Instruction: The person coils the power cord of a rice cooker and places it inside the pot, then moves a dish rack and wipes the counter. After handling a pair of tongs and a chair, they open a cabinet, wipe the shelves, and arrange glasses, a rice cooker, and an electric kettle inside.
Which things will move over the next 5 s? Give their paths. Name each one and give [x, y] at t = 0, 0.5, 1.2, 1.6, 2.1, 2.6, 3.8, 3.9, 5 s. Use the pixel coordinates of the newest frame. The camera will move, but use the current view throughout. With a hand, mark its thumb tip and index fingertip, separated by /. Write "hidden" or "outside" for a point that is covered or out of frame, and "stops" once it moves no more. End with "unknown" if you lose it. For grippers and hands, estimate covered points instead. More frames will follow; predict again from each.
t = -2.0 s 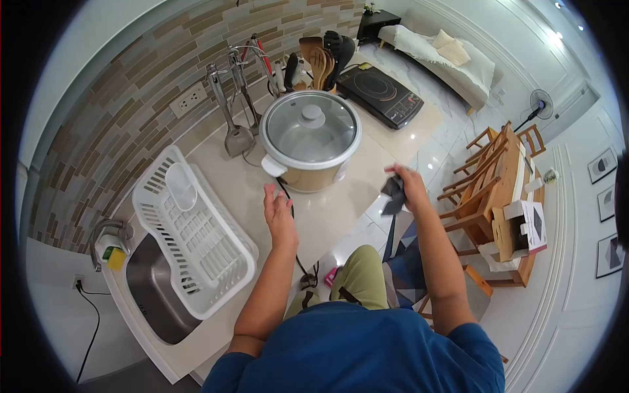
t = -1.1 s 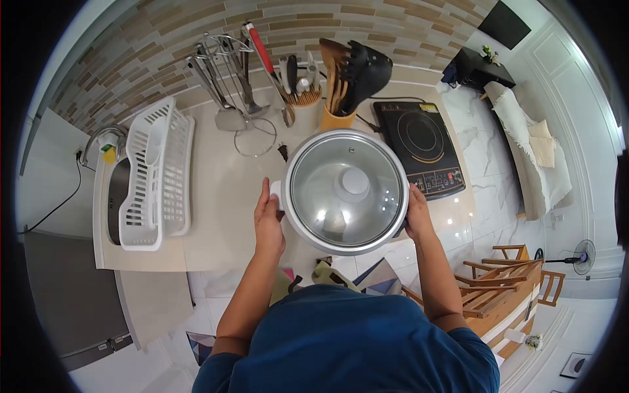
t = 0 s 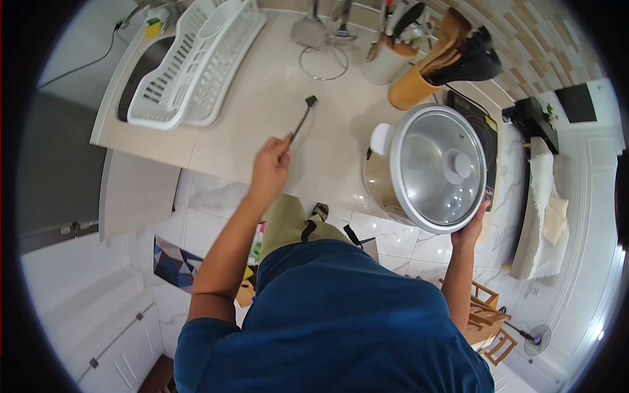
black power cord: [295, 133] [172, 257] [217, 154] [174, 190] [248, 175] [254, 309] [170, 253] [216, 261] [195, 247]
dark gray cloth: hidden hidden [256, 190] [172, 188] [332, 207] hidden hidden hidden hidden
left hand: [288, 154]/[293, 137] [63, 212]/[55, 141] [139, 236]/[150, 236] [214, 159]/[145, 95] [111, 127]/[139, 56] [247, 385]/[265, 330] [196, 249]/[181, 212] [252, 274]/[254, 244] [249, 238]/[231, 185]
right hand: [480, 199]/[467, 190] [315, 230]/[307, 219] [241, 154]/[237, 159] [149, 141]/[158, 149] [349, 173]/[329, 167] [242, 234]/[214, 197] [255, 274]/[260, 262] [267, 276]/[274, 263] [286, 279]/[292, 271]

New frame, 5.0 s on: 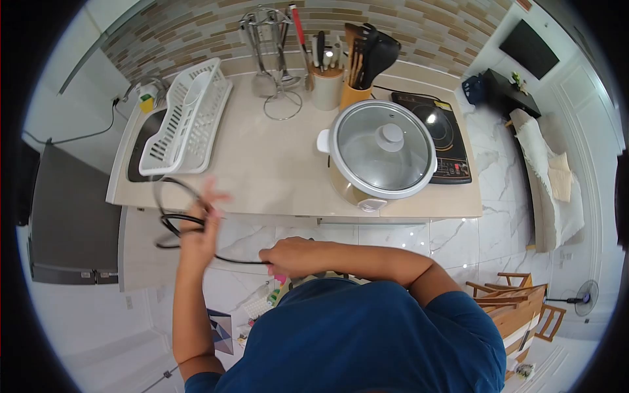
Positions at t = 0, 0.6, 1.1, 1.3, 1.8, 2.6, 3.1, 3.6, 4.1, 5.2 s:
glass lid with white knob: [385, 145] [382, 145] [490, 142] [477, 156] [386, 147] [367, 136] stops
black power cord: [185, 224] [214, 145] [380, 129] [385, 150] [368, 150] stops
dark gray cloth: hidden hidden [521, 189] [512, 199] [435, 177] [175, 148] [179, 154] [177, 151] [178, 148] [268, 146]
white plastic dish rack: [187, 120] [187, 120] [187, 120] [187, 120] [187, 120] [192, 126] [200, 128] [195, 124] [188, 122] [190, 134]
left hand: [219, 208]/[206, 175] [243, 136]/[261, 127] [388, 160]/[379, 157] [393, 187]/[379, 182] [340, 215]/[343, 192] [161, 145]/[170, 149] [177, 150]/[181, 143] [172, 147]/[172, 144] [161, 143]/[172, 143] [267, 14]/[273, 9]
right hand: [269, 269]/[274, 264] [385, 140]/[396, 126] [513, 143]/[517, 139] [499, 150]/[504, 146] [396, 134]/[408, 120] [187, 126]/[207, 119] [196, 143]/[208, 134] [195, 136]/[206, 130] [192, 126]/[203, 133] [275, 155]/[279, 147]

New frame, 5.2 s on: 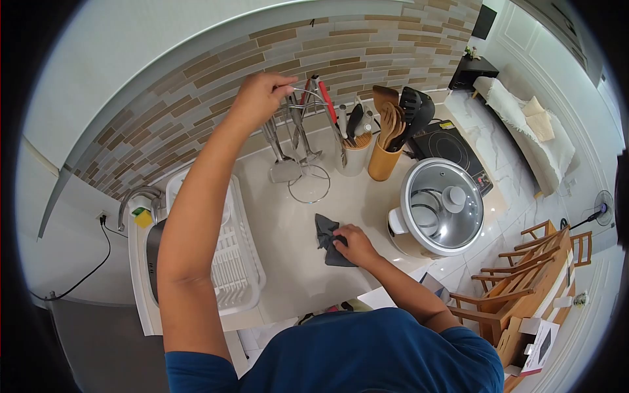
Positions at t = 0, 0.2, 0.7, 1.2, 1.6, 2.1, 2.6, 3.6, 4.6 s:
dark gray cloth: [333, 242] [338, 254] stops
wire utensil stand with metal utensils: [298, 142] [295, 148] [276, 189] [277, 195] [269, 190] stops
red-handled metal tongs: [331, 116] [331, 116] [300, 138] [370, 98] [452, 121] [365, 213] [334, 232] [316, 240] [312, 230]
left hand: [293, 94]/[292, 84] [284, 96]/[289, 86] [256, 142]/[264, 131] [262, 156]/[269, 142] [428, 192]/[401, 60] [370, 247]/[367, 184] [320, 270]/[349, 231] [305, 277]/[328, 251] [320, 249]/[266, 217]
right hand: [337, 244]/[336, 234] [342, 202]/[339, 193] [296, 149]/[287, 127] [375, 99]/[378, 81] [464, 153]/[468, 121] [398, 200]/[413, 195] [361, 190]/[358, 185] [324, 208]/[328, 203] [311, 223]/[330, 223]

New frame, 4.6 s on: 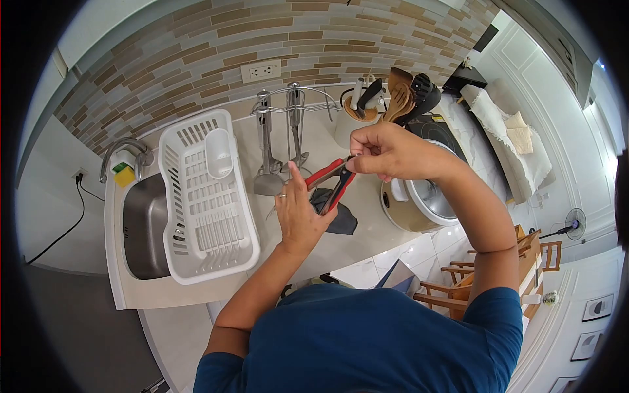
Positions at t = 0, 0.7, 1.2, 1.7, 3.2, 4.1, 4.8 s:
red-handled metal tongs: [327, 185] [327, 200] [333, 204] [334, 176] [351, 213] [342, 216] [299, 159]
left hand: [334, 205]/[289, 163] [314, 213]/[311, 181] [319, 225]/[323, 208] [342, 203]/[331, 188] [326, 228]/[349, 185] [322, 230]/[337, 196] [316, 172]/[307, 171]
right hand: [353, 163]/[370, 165] [373, 182]/[380, 181] [380, 185]/[386, 187] [354, 150]/[347, 155] [402, 219]/[403, 213] [385, 219]/[396, 207] [321, 134]/[328, 134]

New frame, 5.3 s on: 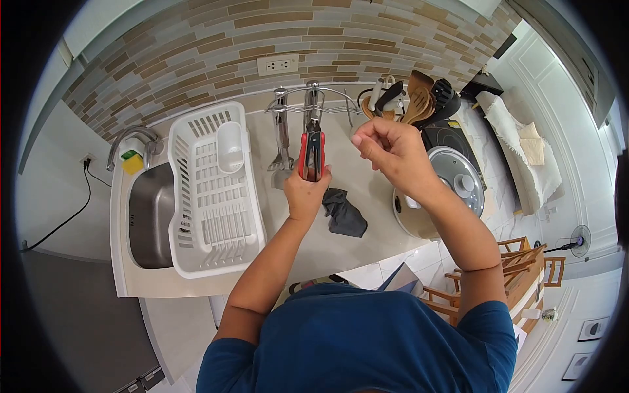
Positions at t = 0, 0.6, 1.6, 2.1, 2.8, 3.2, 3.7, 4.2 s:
dark gray cloth: [344, 214] [344, 214] [311, 217] [265, 133] [298, 112] [337, 110] [293, 144] [316, 171]
wire utensil stand with metal utensils: [300, 133] [300, 133] [307, 96] [301, 50] [290, 61] [291, 58] [295, 64] [305, 72]
red-handled metal tongs: [313, 155] [301, 81] stops
left hand: [329, 168]/[315, 163] [314, 189]/[291, 169] [308, 30]/[320, 17] outside outside outside outside [311, 7]/outside
right hand: [359, 141]/[361, 145] [361, 182]/[362, 183] [304, 237]/[308, 213] [262, 133]/[267, 118] [275, 134]/[282, 116] [322, 112]/[338, 105] [281, 157]/[280, 141] [301, 188]/[305, 166]

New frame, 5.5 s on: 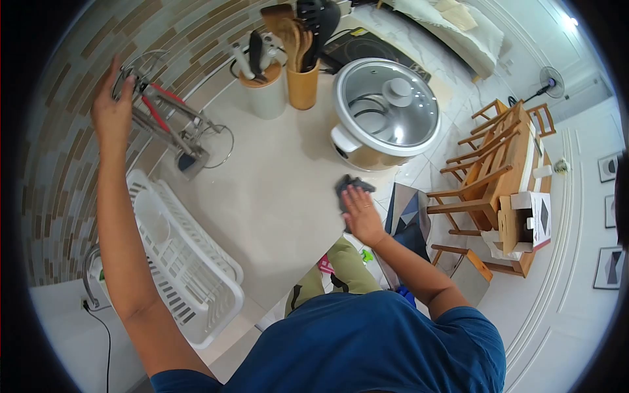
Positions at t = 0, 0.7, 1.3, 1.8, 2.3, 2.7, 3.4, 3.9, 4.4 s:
beige rice cooker: [383, 118] [381, 115] [313, 162] [305, 177] stops
glass lid with white knob: [390, 104] [391, 105] [312, 158] [309, 165] [308, 172] stops
dark gray cloth: [352, 194] [431, 117] [392, 125] [382, 139] stops
left hand: [128, 74]/[118, 53] [337, 139]/[318, 129] [262, 212]/[237, 203] [243, 235]/[213, 231] unknown
right hand: [344, 216]/[345, 192] [439, 87]/[425, 89] [398, 99]/[390, 108] [309, 169]/[294, 141] [234, 210]/[209, 160] unknown

